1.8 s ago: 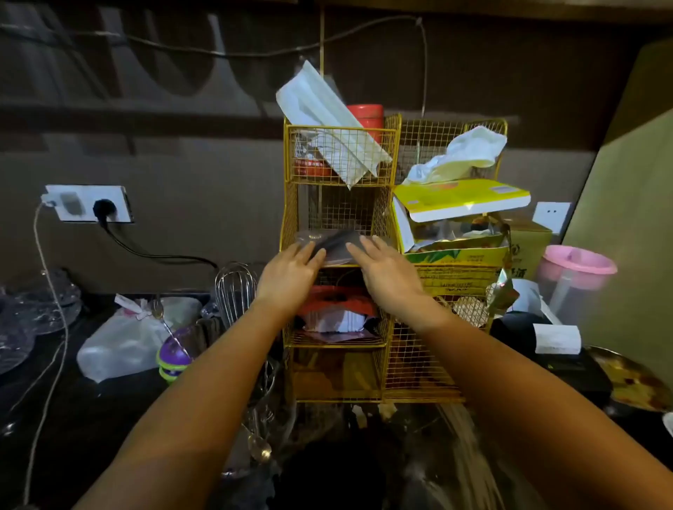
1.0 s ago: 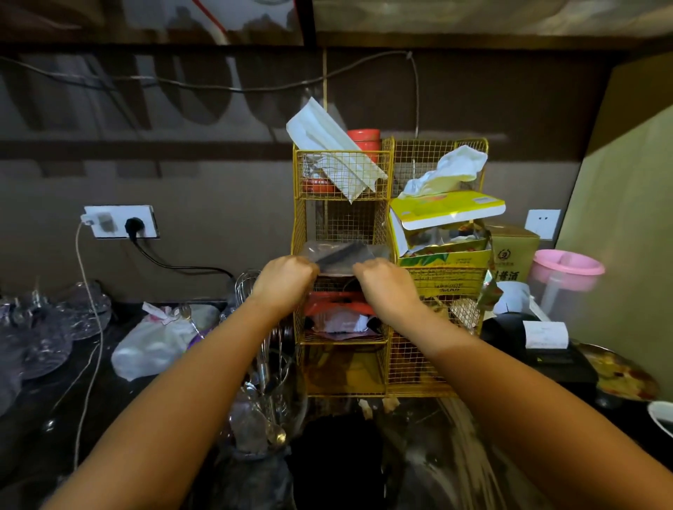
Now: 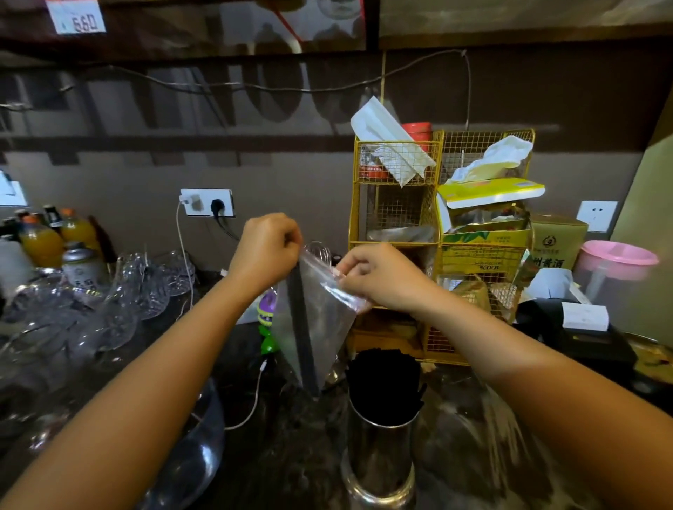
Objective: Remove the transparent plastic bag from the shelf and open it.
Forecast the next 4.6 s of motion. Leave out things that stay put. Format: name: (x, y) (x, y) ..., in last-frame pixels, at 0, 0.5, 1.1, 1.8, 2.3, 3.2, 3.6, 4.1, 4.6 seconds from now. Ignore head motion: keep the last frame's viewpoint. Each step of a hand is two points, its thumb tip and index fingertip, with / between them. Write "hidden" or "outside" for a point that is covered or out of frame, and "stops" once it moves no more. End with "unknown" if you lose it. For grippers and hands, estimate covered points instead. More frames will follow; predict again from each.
transparent plastic zip bag: (313, 319) (305, 484) (306, 477) outside (318, 493) (321, 488) (315, 480) (302, 458) (289, 411)
bunch of black straws: (301, 326) (295, 488) (300, 505) outside outside outside (315, 480) (296, 458) (285, 397)
left hand: (287, 236)/(295, 241) (290, 386)/(300, 393) (295, 409)/(293, 419) (320, 429)/(321, 472) (312, 421)/(316, 458) (314, 425)/(314, 458) (296, 428)/(292, 466) (248, 413)/(242, 444) (256, 370)/(270, 369)
right hand: (335, 282)/(334, 281) (304, 431)/(316, 445) (299, 448)/(311, 464) (296, 466)/(302, 474) (298, 442)/(313, 460) (300, 436)/(309, 457) (313, 423)/(330, 443) (348, 408)/(365, 427) (322, 398)/(328, 409)

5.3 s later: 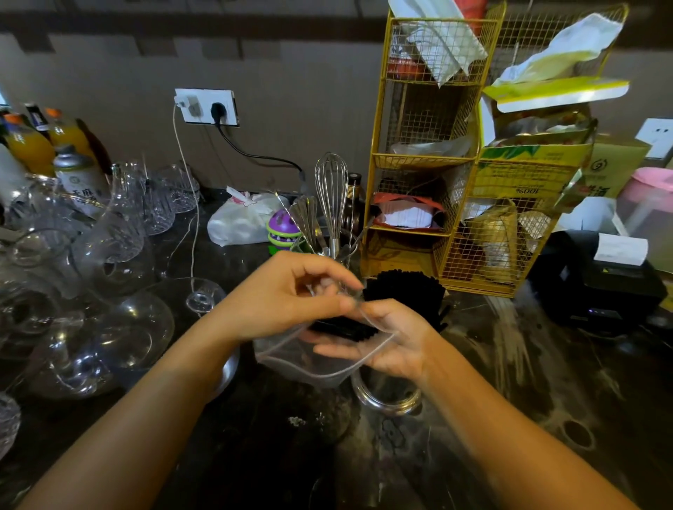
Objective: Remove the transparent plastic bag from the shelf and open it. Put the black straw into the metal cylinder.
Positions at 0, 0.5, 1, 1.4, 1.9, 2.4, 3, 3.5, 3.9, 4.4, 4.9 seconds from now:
transparent plastic zip bag: (321, 342) (359, 263) (397, 219) (404, 222) (407, 222) (398, 177) (292, 285) (300, 388) (300, 396) (302, 396) (316, 406)
bunch of black straws: (343, 328) (364, 249) (388, 215) (394, 228) hidden hidden hidden hidden hidden hidden hidden
left hand: (354, 306)/(371, 288) (341, 239)/(355, 241) (390, 229)/(389, 204) (392, 242)/(395, 203) (392, 243)/(395, 206) (357, 194)/(367, 189) (264, 278)/(250, 258) (282, 390)/(279, 351) (282, 393)/(275, 365) (285, 386)/(279, 361) (359, 324)/(357, 305)
right hand: (342, 313)/(318, 305) (380, 274)/(358, 241) (407, 258)/(397, 212) (413, 253)/(405, 225) (419, 246)/(409, 220) (420, 206)/(404, 187) (330, 286)/(322, 281) (322, 404)/(328, 354) (317, 418)/(331, 410) (316, 397)/(322, 361) (374, 317)/(369, 288)

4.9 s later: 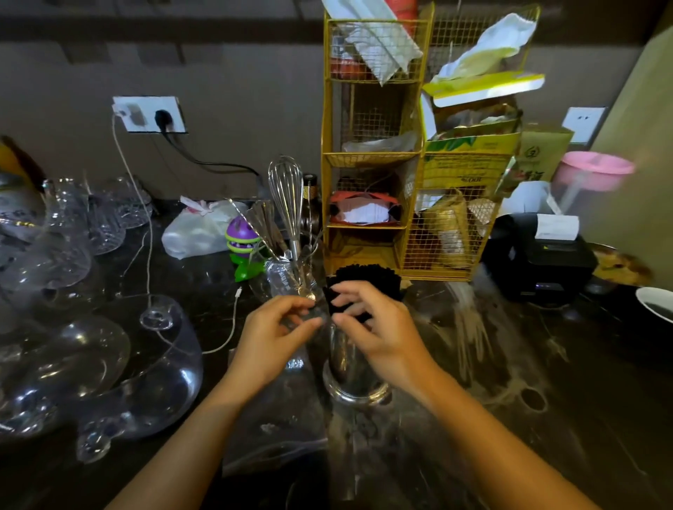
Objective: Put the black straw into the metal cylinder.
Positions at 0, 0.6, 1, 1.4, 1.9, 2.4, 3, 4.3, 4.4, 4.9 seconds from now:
bunch of black straws: hidden hidden (357, 301) (367, 285) (381, 239) (405, 193) (334, 208) (360, 305) (359, 307) hidden
left hand: (320, 322)/(317, 303) (355, 311)/(348, 295) (358, 300)/(355, 282) (370, 268)/(371, 247) (411, 187)/(410, 171) (393, 174)/(409, 168) (319, 183)/(331, 172) (360, 306)/(375, 292) (357, 312)/(369, 278) (321, 303)/(324, 278)
right hand: (332, 313)/(325, 285) (343, 316)/(349, 303) (350, 307)/(353, 306) (361, 275)/(364, 273) (380, 209)/(387, 209) (421, 164)/(424, 167) (398, 235)/(399, 235) (353, 300)/(353, 257) (349, 309)/(353, 265) (353, 303)/(355, 273)

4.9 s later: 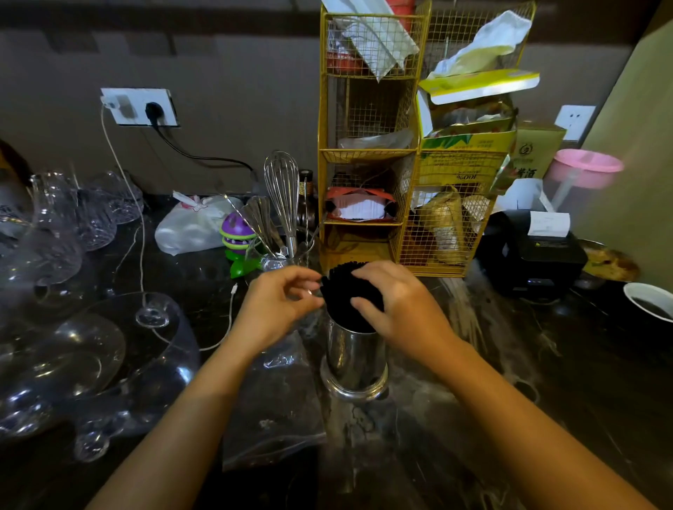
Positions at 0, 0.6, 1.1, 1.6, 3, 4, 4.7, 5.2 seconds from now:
bunch of black straws: hidden hidden (347, 293) (359, 275) (418, 147) (353, 199) (352, 288) (349, 306)
left hand: (320, 301)/(322, 275) (333, 304)/(332, 287) (342, 284)/(339, 276) (367, 253)/(366, 245) (429, 185)/(436, 197) (374, 180)/(397, 188) (374, 287)/(388, 272) (366, 311)/(376, 292)
right hand: (352, 300)/(353, 271) (327, 306)/(334, 302) (334, 286)/(338, 289) (351, 258)/(357, 255) (486, 126)/(493, 138) (404, 180)/(413, 146) (338, 299)/(341, 249) (339, 326)/(345, 274)

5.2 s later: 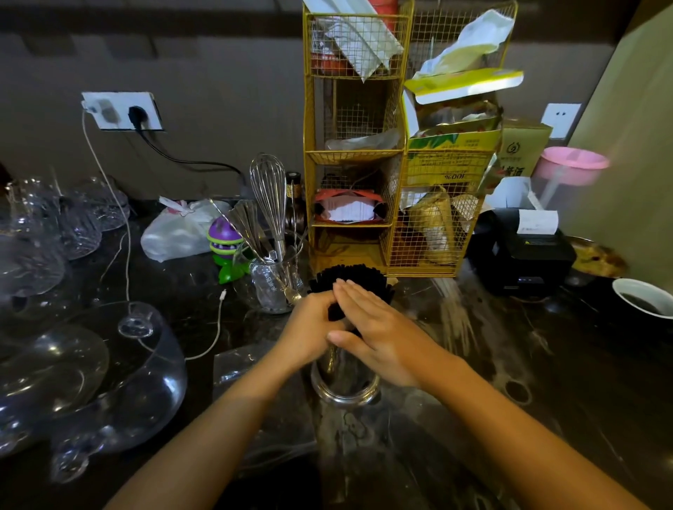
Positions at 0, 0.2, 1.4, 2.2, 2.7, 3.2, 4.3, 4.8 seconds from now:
bunch of black straws: hidden hidden (319, 287) (359, 236) (328, 197) (314, 187) hidden hidden
left hand: (354, 316)/(364, 296) (338, 305)/(340, 263) (315, 289)/(316, 278) (354, 205)/(365, 203) (328, 185)/(343, 168) (319, 146)/(343, 156) (346, 289)/(333, 247) (329, 297)/(308, 242)
right hand: (324, 332)/(331, 278) (336, 291)/(332, 257) (316, 293)/(315, 279) (371, 201)/(373, 199) (419, 192)/(422, 187) (354, 240)/(352, 243) (312, 307)/(319, 250) (308, 299)/(323, 243)

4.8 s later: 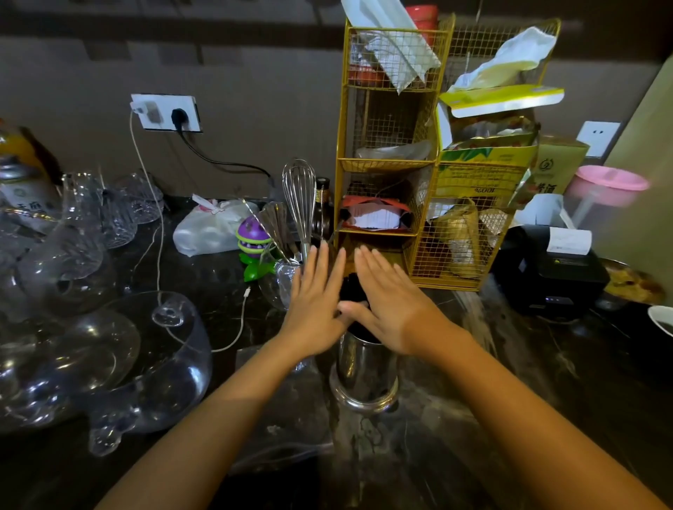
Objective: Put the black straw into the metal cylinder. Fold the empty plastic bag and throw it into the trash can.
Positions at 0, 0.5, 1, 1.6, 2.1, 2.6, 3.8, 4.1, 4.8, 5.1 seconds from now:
transparent plastic zip bag: (284, 410) (284, 410) (276, 407) (274, 462) (282, 456) (289, 459) (295, 448) (286, 454) (285, 465) (309, 469)
left hand: (355, 301)/(339, 246) (270, 405)/(258, 346) (249, 465)/(243, 406) (241, 458)/(259, 453) (246, 442)/(243, 453) (251, 453)/(251, 429) (262, 480)/(265, 477) (262, 453)/(264, 442) (264, 467)/(279, 444) (289, 468)/(296, 462)
right hand: (337, 301)/(353, 248) (276, 388)/(281, 316) (333, 434)/(307, 401) (320, 453)/(315, 471) (319, 435)/(326, 448) (327, 439)/(318, 433) (321, 457)/(320, 461) (313, 440)/(317, 435) (308, 459)/(315, 442) (338, 468)/(338, 461)

